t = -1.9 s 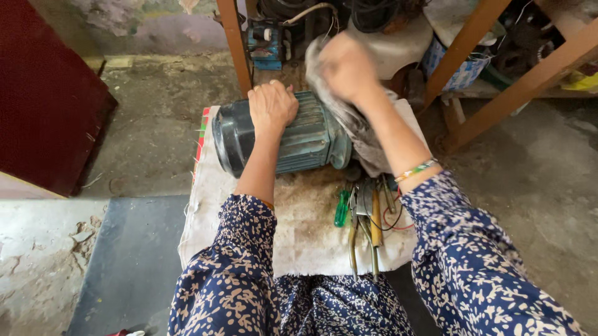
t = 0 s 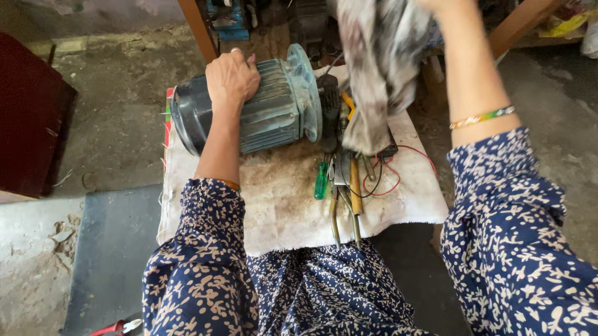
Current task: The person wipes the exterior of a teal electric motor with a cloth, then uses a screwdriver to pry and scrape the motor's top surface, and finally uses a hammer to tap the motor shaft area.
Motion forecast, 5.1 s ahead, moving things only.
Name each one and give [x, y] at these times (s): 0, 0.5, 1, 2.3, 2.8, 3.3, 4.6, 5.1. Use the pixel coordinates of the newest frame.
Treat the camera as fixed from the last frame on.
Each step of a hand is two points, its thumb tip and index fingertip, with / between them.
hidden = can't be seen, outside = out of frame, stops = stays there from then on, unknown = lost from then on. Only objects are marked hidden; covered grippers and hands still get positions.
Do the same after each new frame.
dirty grey cloth rag: hidden [360, 55] [364, 83] stops
left hand: [253, 56]/[239, 64] [266, 60]/[247, 67] [271, 64]/[250, 66] stops

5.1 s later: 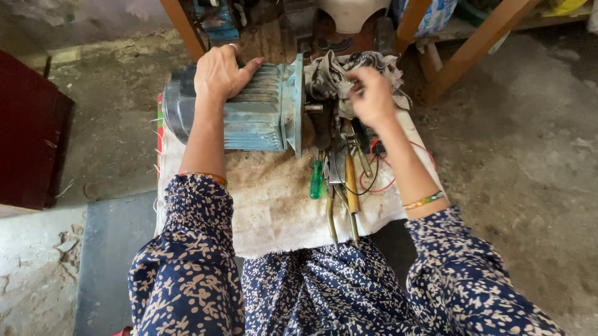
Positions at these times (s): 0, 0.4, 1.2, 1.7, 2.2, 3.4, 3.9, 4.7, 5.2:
right hand: [352, 92]/[351, 84] [318, 113]/[319, 101] [347, 99]/[343, 85] [317, 116]/[314, 100] [312, 87]/[323, 110] [315, 111]/[310, 97] [309, 103]/[314, 105] [335, 107]/[333, 90] [315, 112]/[310, 90]

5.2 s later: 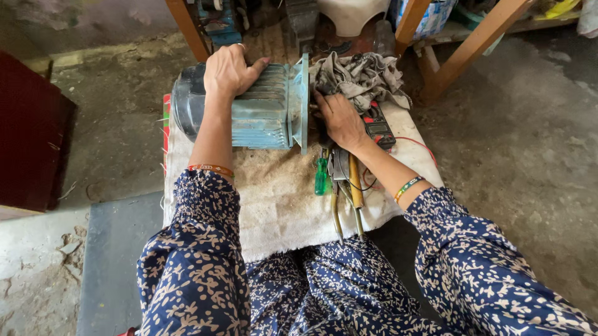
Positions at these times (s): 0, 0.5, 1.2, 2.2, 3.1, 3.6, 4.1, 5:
small wooden-handled hammer: [354, 175] [354, 175] [354, 175] [354, 175] [354, 175] [348, 170] [341, 174] [348, 171]
right hand: [322, 112]/[317, 90] [318, 99]/[325, 107] [320, 87]/[325, 109] [319, 93]/[320, 109] [357, 156]/[361, 154] [342, 165]/[348, 166] [355, 170]/[356, 164] [339, 179]/[356, 171]

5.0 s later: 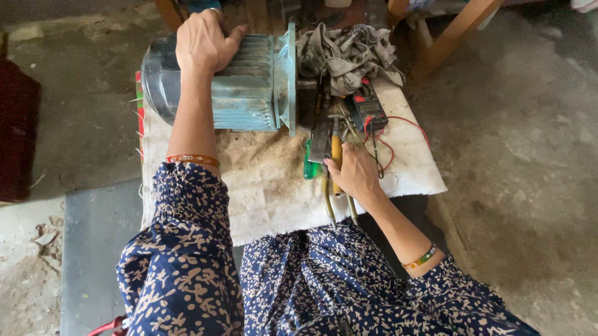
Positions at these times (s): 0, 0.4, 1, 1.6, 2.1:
small wooden-handled hammer: [336, 152] [346, 145] [335, 117] [330, 120] [330, 121]
right hand: [328, 160]/[345, 152] [340, 146]/[341, 148] [326, 128]/[336, 114] [317, 133]/[329, 120] [316, 133]/[328, 121]

